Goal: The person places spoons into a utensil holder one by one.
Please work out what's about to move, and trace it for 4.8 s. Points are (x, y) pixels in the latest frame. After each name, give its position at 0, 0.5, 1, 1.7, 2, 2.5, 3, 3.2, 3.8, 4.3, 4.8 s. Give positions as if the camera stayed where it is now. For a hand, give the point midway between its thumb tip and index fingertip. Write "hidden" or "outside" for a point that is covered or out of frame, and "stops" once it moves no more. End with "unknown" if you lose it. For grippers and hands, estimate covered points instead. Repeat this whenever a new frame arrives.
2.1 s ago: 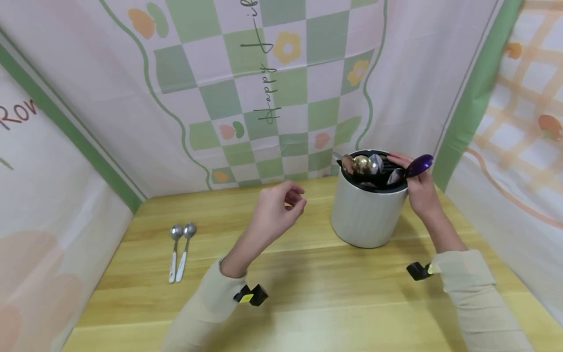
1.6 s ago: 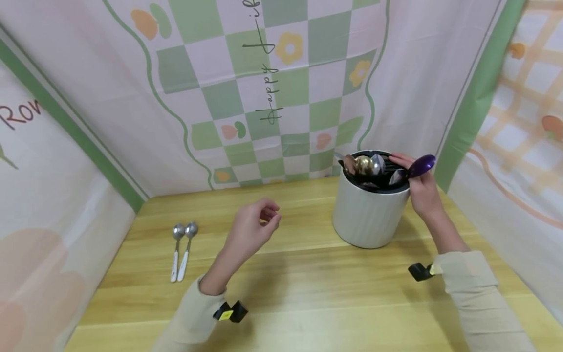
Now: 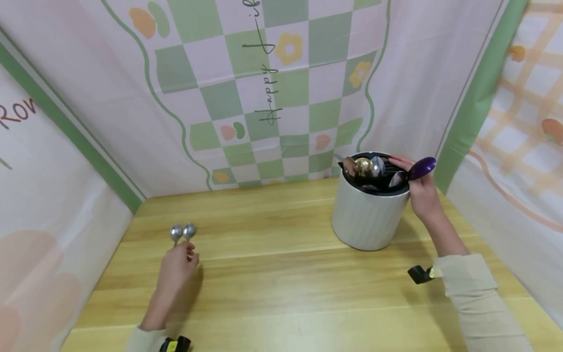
silver spoon with white handle: (185, 250) (185, 250) (186, 252) (189, 248) (195, 245) (203, 238) (218, 234) (227, 231) (255, 222) (273, 217) (293, 206)
left hand: (206, 253) (194, 264) (194, 263) (201, 261) (207, 256) (216, 251) (232, 244) (241, 240) (268, 231) (288, 225) (307, 215)

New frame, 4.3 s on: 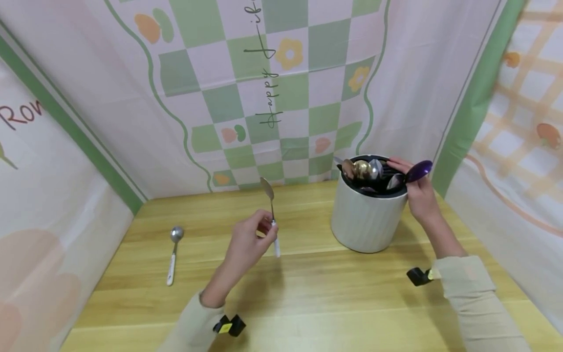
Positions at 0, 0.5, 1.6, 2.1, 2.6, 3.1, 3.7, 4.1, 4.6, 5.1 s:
silver spoon with white handle: (273, 217) (291, 206) (331, 166) (351, 141) (364, 141) (367, 151) hidden hidden hidden hidden
left hand: (288, 226) (306, 216) (346, 177) (366, 153) (378, 153) (379, 161) (372, 161) (358, 170) (326, 187) (299, 204)

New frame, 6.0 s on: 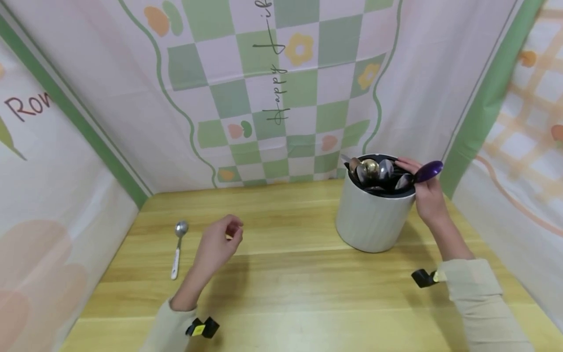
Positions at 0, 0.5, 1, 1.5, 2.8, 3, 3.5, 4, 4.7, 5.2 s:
silver spoon with white handle: (178, 249) (178, 249) (177, 249) (178, 249) (199, 240) (208, 239) (227, 237) (247, 228) (276, 212) (295, 198)
left hand: (254, 229) (211, 245) (191, 251) (189, 263) (211, 254) (219, 254) (239, 254) (258, 245) (288, 230) (307, 216)

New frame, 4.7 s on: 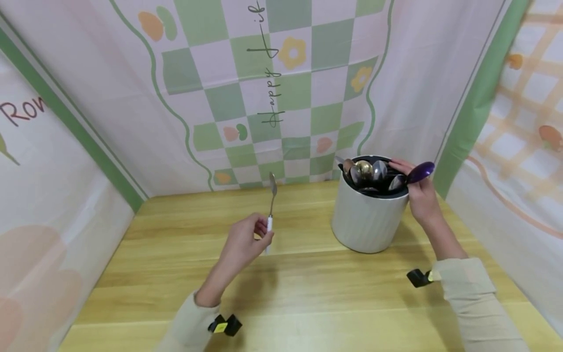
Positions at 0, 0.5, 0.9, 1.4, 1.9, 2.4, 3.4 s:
silver spoon with white handle: (271, 214) (290, 199) (309, 185) (333, 163) (355, 141) (369, 139) hidden
left hand: (284, 231) (302, 218) (320, 203) (343, 181) (368, 159) (384, 151) (386, 157)

